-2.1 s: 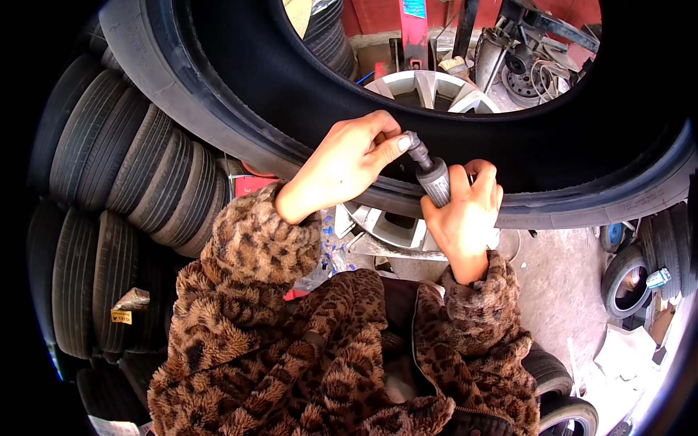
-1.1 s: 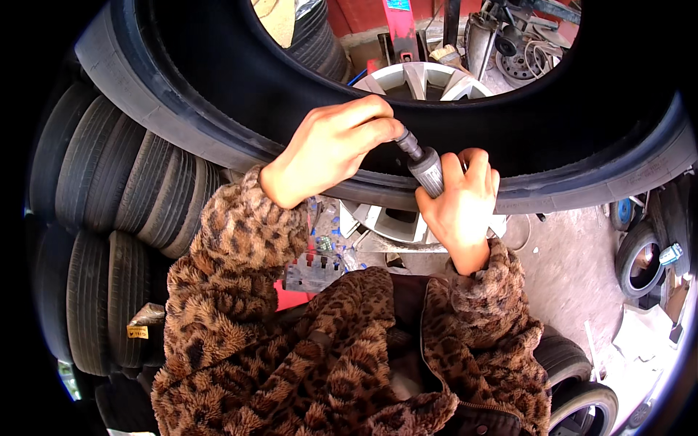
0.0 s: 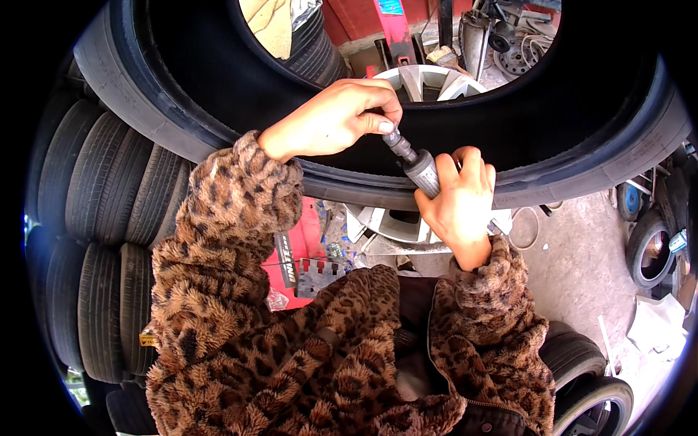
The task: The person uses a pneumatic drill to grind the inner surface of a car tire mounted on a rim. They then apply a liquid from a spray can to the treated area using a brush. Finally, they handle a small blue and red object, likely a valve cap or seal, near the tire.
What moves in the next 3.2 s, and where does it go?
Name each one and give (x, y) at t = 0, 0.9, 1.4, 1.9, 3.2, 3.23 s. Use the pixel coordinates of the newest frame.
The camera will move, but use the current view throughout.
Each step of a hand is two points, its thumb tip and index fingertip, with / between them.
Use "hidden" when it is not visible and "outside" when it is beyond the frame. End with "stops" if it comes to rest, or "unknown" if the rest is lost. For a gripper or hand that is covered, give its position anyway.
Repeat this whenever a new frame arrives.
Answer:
left hand: (387, 126)/(388, 122) (387, 135)/(386, 139) (383, 144)/(380, 143) (381, 140)/(381, 137) (385, 143)/(377, 141) (382, 144)/(374, 143)

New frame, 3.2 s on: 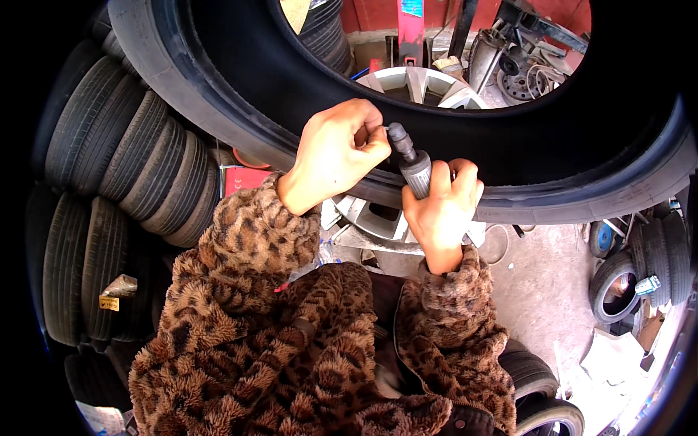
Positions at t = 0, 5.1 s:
grey pneumatic grinder with air hose: (416, 172) (309, 35)
large black car tire: (409, 117) (361, 103)
right hand: (415, 187)/(433, 173) (330, 25)/(324, 17)

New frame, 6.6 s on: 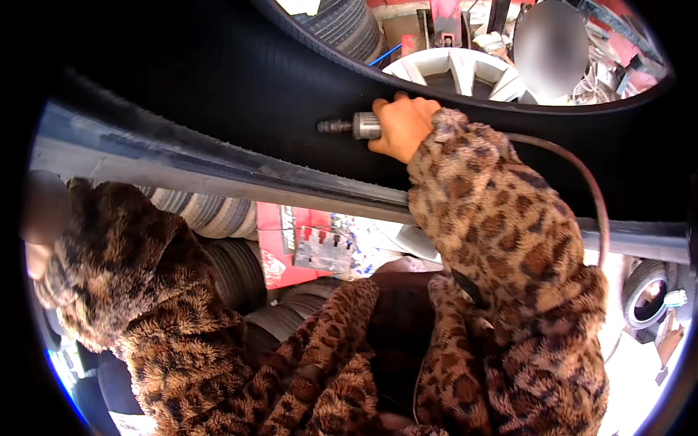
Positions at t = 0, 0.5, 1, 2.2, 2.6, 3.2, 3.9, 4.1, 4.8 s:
grey pneumatic grinder with air hose: (366, 125) (363, 146) (373, 122) (352, 135) (359, 126) (350, 141) (342, 126) (344, 118) (354, 144)
large black car tire: (339, 103) (331, 104) (300, 101) (327, 92) (320, 91) (333, 92) (332, 84) (336, 80) (337, 88)
right hand: (378, 141)/(386, 114) (387, 152)/(395, 130) (389, 136)/(383, 103) (378, 141)/(369, 115) (376, 141)/(369, 119) (367, 146)/(364, 122) (362, 138)/(357, 111) (366, 134)/(360, 108) (374, 143)/(363, 119)

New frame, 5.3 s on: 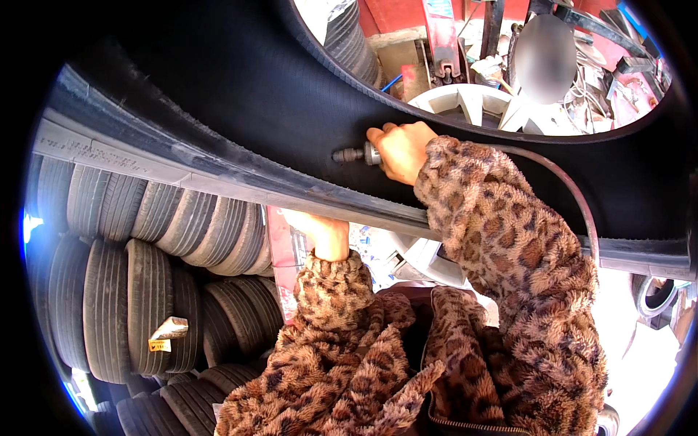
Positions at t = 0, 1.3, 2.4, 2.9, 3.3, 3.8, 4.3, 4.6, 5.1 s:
grey pneumatic grinder with air hose: (373, 154) (384, 164) (388, 167) (371, 166) (376, 175) (370, 149) (366, 149) (366, 158) (371, 146)
right hand: (388, 164)/(379, 146) (399, 170)/(390, 150) (401, 171)/(395, 153) (391, 169)/(383, 150) (390, 178)/(381, 159) (378, 167)/(374, 148) (381, 161)/(376, 142) (382, 163)/(376, 145) (387, 159)/(382, 140)

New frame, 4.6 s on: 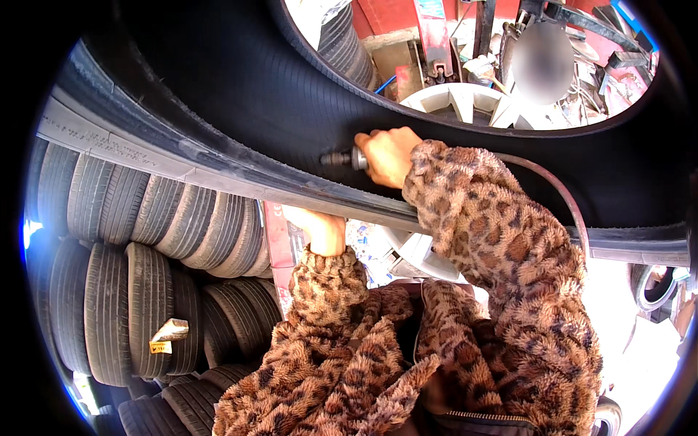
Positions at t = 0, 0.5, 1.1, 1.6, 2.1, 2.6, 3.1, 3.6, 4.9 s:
grey pneumatic grinder with air hose: (360, 158) (364, 146) (366, 149) (375, 158) (379, 151) (383, 149) (379, 149) (371, 144) (358, 159)
large black car tire: (360, 120) (358, 114) (353, 115) (359, 115) (363, 117) (365, 113) (369, 115) (359, 118) (346, 125)
left hand: (280, 191)/(297, 176) (283, 189)/(297, 172) (284, 189)/(297, 171) (286, 187)/(299, 169) (287, 187)/(299, 169) (287, 187)/(300, 169) (283, 189)/(302, 168) (281, 192)/(301, 172) (276, 208)/(292, 186)
right hand: (375, 162)/(369, 144) (380, 158)/(375, 140) (380, 161)/(377, 141) (385, 164)/(381, 144) (389, 161)/(385, 140) (395, 160)/(388, 140) (391, 161)/(385, 141) (386, 156)/(378, 135) (380, 166)/(368, 149)

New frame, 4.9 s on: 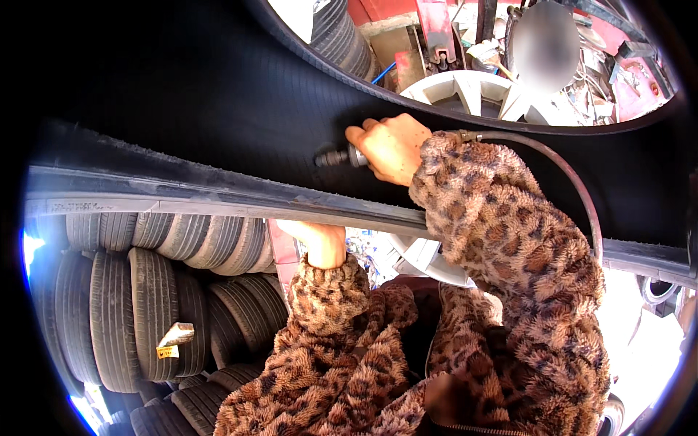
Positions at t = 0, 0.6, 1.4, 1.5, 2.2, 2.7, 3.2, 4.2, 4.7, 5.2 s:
grey pneumatic grinder with air hose: (358, 155) (359, 159) (374, 150) (387, 137) (387, 162) (390, 155) (379, 177) (375, 178) (371, 180) (366, 165)
large black car tire: (344, 118) (346, 116) (359, 115) (366, 111) (362, 124) (363, 119) (350, 137) (348, 137) (342, 134) (343, 130)
left hand: (273, 209)/(290, 186) (272, 207)/(294, 188) (280, 198)/(297, 189) (280, 195)/(297, 186) (280, 195)/(299, 180) (276, 199)/(297, 178) (262, 219)/(283, 192) (277, 220)/(297, 197) (271, 223)/(285, 199) (271, 210)/(286, 179)
right hand: (382, 162)/(368, 144) (379, 158)/(365, 143) (390, 156)/(380, 138) (396, 153)/(385, 134) (402, 168)/(389, 149) (401, 167)/(388, 145) (400, 179)/(385, 160) (397, 177)/(380, 162) (394, 177)/(379, 164) (390, 171)/(375, 155)

